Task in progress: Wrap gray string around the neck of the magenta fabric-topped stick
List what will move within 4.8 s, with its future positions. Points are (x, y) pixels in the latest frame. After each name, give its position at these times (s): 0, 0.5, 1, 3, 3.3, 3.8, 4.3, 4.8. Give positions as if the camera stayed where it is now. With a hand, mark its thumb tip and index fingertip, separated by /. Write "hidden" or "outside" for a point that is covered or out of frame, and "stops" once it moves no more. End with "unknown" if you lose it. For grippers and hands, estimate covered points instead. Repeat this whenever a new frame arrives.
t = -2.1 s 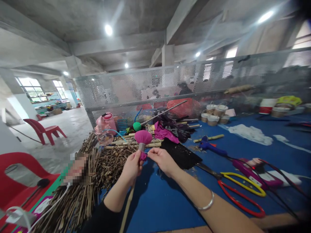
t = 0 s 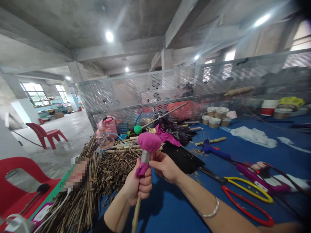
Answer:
left hand: (139, 157)/(144, 176) (145, 158)/(150, 169) (136, 159)/(141, 172) unknown
right hand: (149, 162)/(150, 160) (146, 162)/(147, 164) (152, 163)/(156, 166) (147, 170)/(147, 167) (145, 165)/(146, 162) (146, 164)/(150, 167) (149, 169)/(148, 163) (146, 167)/(150, 169)

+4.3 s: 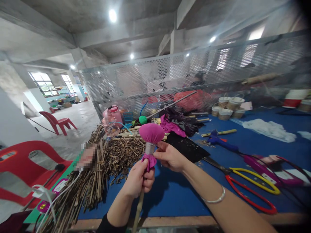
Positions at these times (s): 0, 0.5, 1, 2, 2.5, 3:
magenta fabric-topped stick: (149, 159) (151, 156) (147, 161) hidden hidden (46, 225)
gray string: (153, 153) (153, 151) (152, 154) (124, 169) (141, 170) (127, 197)
left hand: (148, 159)/(148, 169) (151, 152)/(153, 160) (143, 151)/(147, 164) unknown
right hand: (154, 155)/(152, 150) (150, 154)/(154, 156) (152, 155)/(155, 155) (159, 126)/(158, 130) (168, 119)/(165, 125) (145, 144)/(134, 131)

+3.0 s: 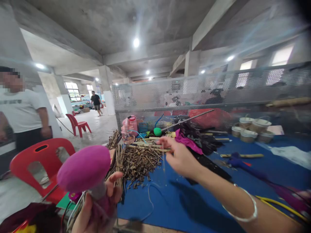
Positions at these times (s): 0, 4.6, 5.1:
magenta fabric-topped stick: (97, 201) (126, 181) (157, 164)
gray string: (152, 197) (159, 175) (175, 183)
left hand: (96, 191)/(108, 187) (132, 167)/(138, 177) (153, 155)/(160, 166)
right hand: (167, 153)/(158, 140) (161, 154)/(158, 150) (177, 166)/(187, 179)

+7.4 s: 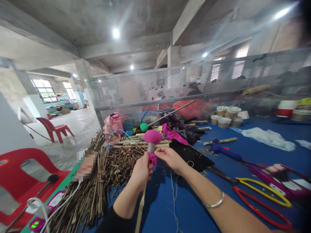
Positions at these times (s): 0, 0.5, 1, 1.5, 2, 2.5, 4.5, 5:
magenta fabric-topped stick: (151, 156) (152, 161) (154, 162) (148, 158) (151, 159) (155, 163) (151, 163) (152, 165)
gray string: (173, 189) (172, 193) (173, 195) (176, 193) (177, 193) (176, 193) (173, 192) (173, 192)
left hand: (149, 150)/(150, 162) (152, 155)/(149, 169) (151, 151)/(157, 160) (143, 148)/(150, 163) (147, 148)/(153, 163) (148, 152)/(158, 163) (150, 154)/(153, 169) (152, 155)/(154, 170)
right hand: (154, 153)/(156, 157) (158, 156)/(160, 155) (155, 159)/(156, 161) (157, 156)/(161, 158) (159, 157)/(159, 157) (158, 160)/(157, 159) unknown

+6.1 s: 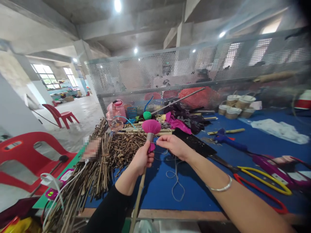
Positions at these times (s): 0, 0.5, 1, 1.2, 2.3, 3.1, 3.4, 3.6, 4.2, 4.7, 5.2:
magenta fabric-topped stick: (150, 146) (154, 149) (157, 146) (152, 145) hidden (152, 152) (154, 154) (157, 153) (153, 145) (152, 148) (158, 150)
gray string: (175, 174) (175, 175) (175, 174) (174, 166) (172, 167) (173, 167) (173, 168) (173, 168) (173, 160) stops
left hand: (151, 139)/(151, 151) (154, 144)/(155, 159) (156, 140)/(158, 150) (148, 137)/(153, 150) unknown
right hand: (155, 142)/(157, 145) (159, 145)/(155, 144) (157, 140)/(160, 146) (161, 142)/(162, 145) (159, 145)/(160, 147) (161, 150)/(160, 151) (161, 150)/(161, 147) (162, 147)/(163, 148) (159, 142)/(160, 145) (160, 144)/(162, 147) (159, 144)/(159, 142)

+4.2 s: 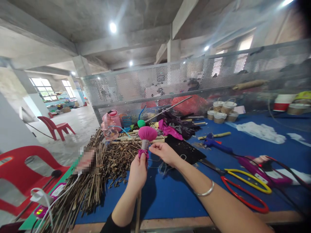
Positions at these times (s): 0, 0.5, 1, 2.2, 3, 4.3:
magenta fabric-topped stick: (143, 153) (142, 155) (148, 157) (148, 159) (149, 154) (148, 154)
left hand: (146, 152)/(147, 159) (141, 153)/(142, 165) (141, 151)/(151, 158) (146, 152)/(150, 165) (153, 152)/(152, 156) unknown

